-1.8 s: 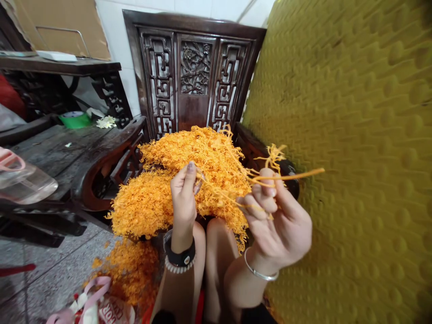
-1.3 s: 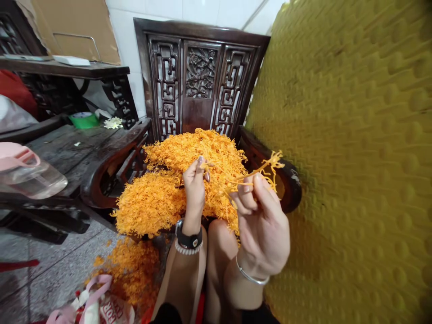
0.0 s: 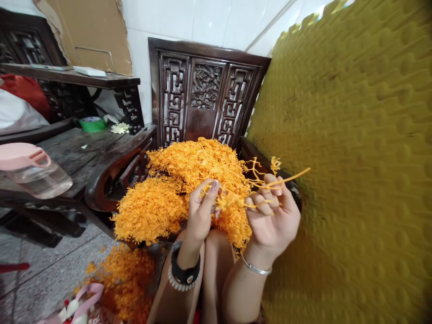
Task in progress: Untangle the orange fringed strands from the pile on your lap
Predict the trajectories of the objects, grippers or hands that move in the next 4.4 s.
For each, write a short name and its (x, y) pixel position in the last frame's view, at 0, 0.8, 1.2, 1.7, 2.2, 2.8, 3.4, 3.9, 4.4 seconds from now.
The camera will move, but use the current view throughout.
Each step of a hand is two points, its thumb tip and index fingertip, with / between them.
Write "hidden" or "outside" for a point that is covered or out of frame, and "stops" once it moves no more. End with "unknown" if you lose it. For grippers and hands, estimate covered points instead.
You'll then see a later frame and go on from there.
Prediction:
orange fringed plastic strand: (262, 184) (251, 201) (286, 197) (262, 189) (259, 187) (260, 189) (282, 205) (290, 196) (239, 184)
handful of small orange tufts: hidden hidden hidden (216, 193) (211, 196) (224, 196) (203, 215) (166, 208) (202, 195)
left hand: (216, 183)/(219, 193) (191, 169)/(192, 182) (172, 164)/(176, 175) (212, 182)/(218, 196) (204, 179)/(213, 193) (233, 200)/(234, 198) (203, 200)/(199, 231) (161, 186)/(165, 207) (205, 179)/(204, 180)
right hand: (279, 178)/(280, 193) (232, 203)/(227, 228) (324, 198)/(312, 215) (281, 179)/(278, 191) (276, 177)/(274, 190) (277, 174)/(276, 189) (313, 195)/(300, 215) (326, 197)/(322, 222) (259, 173)/(262, 185)

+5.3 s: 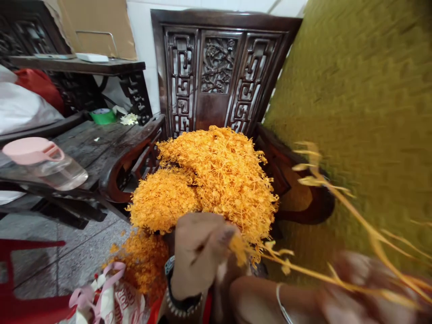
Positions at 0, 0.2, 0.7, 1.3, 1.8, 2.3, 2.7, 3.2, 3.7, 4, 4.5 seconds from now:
orange fringed plastic strand: (351, 252) (322, 217) (281, 167) (286, 165) (293, 165) (273, 167) (317, 173) (324, 190) outside (302, 176) (281, 176)
handful of small orange tufts: (238, 247) (185, 218) (132, 190) (147, 186) hidden hidden hidden hidden hidden hidden hidden

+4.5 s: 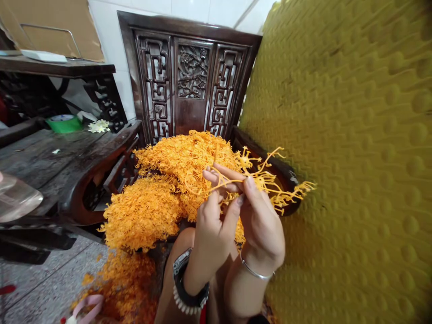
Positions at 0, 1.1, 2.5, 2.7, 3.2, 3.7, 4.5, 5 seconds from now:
orange fringed plastic strand: (257, 178) (283, 178) (241, 190) (279, 193) (222, 226) (265, 233) (246, 243) (220, 235)
left hand: (239, 198)/(235, 187) (144, 271)/(142, 299) (194, 198)/(207, 229) (160, 197)/(175, 231) (219, 208)/(214, 216) (184, 204)/(197, 231) (205, 191)/(208, 190) (196, 187)/(202, 196)
right hand: (247, 177)/(218, 165) (294, 181)/(266, 188) (233, 192)/(244, 230) (283, 192)/(281, 227) (211, 228)/(231, 254) (284, 209)/(279, 249) (260, 248)/(271, 257) (210, 240)/(226, 252)

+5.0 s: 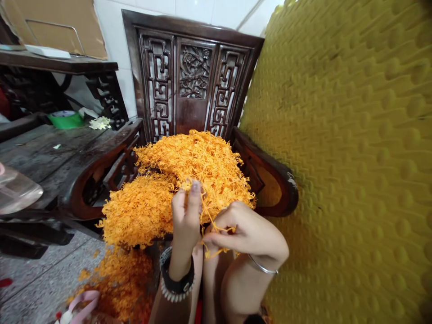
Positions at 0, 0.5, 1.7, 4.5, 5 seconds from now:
orange fringed plastic strand: (216, 232) (211, 228) (215, 216) (200, 245) (219, 216)
left hand: (194, 184)/(200, 193) (199, 184)/(201, 199) (206, 192)/(204, 197) (153, 175)/(160, 194) (141, 191)/(129, 189)
right hand: (207, 237)/(222, 249) (206, 192)/(203, 185) (222, 176)/(219, 189) (182, 204)/(189, 222) (222, 174)/(215, 193)

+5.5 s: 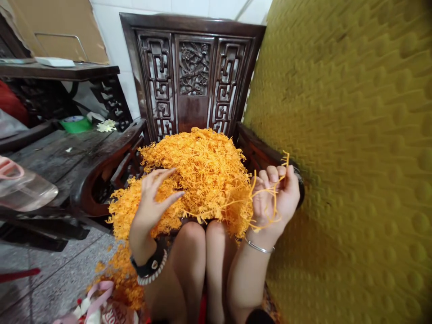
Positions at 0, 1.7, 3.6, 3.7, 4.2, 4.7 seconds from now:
bushy orange fringed strand: hidden hidden hidden hidden (274, 182) (216, 231)
left hand: (180, 191)/(174, 171) (237, 195)/(236, 190) (251, 235)/(243, 194) (263, 255)/(253, 188) (256, 179)/(255, 169) (224, 193)/(229, 197)
right hand: (292, 164)/(283, 176) (271, 300)/(269, 308) unknown

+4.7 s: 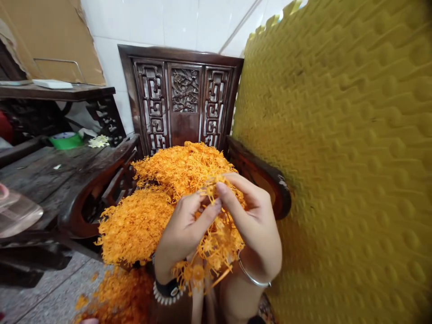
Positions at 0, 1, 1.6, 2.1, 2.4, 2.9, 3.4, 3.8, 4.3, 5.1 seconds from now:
bushy orange fringed strand: (211, 238) (234, 249) (236, 233) (226, 231) (230, 236) (232, 228) (220, 226) (216, 226) (217, 230) (218, 222)
left hand: (216, 202)/(221, 206) (208, 179)/(206, 202) (177, 171)/(181, 198) (198, 173)/(211, 180) (227, 187)/(228, 212) (198, 171)/(203, 184) (228, 188)/(229, 196) (226, 190)/(223, 202) (230, 188)/(223, 205) (177, 172)/(181, 191)
right hand: (216, 190)/(214, 188) (233, 209)/(235, 225) (252, 177)/(252, 196) (235, 184)/(235, 198) (238, 200)/(237, 209) (260, 174)/(255, 190) (238, 179)/(237, 183) (232, 183)/(230, 187) (227, 191)/(232, 205) (245, 178)/(245, 195)

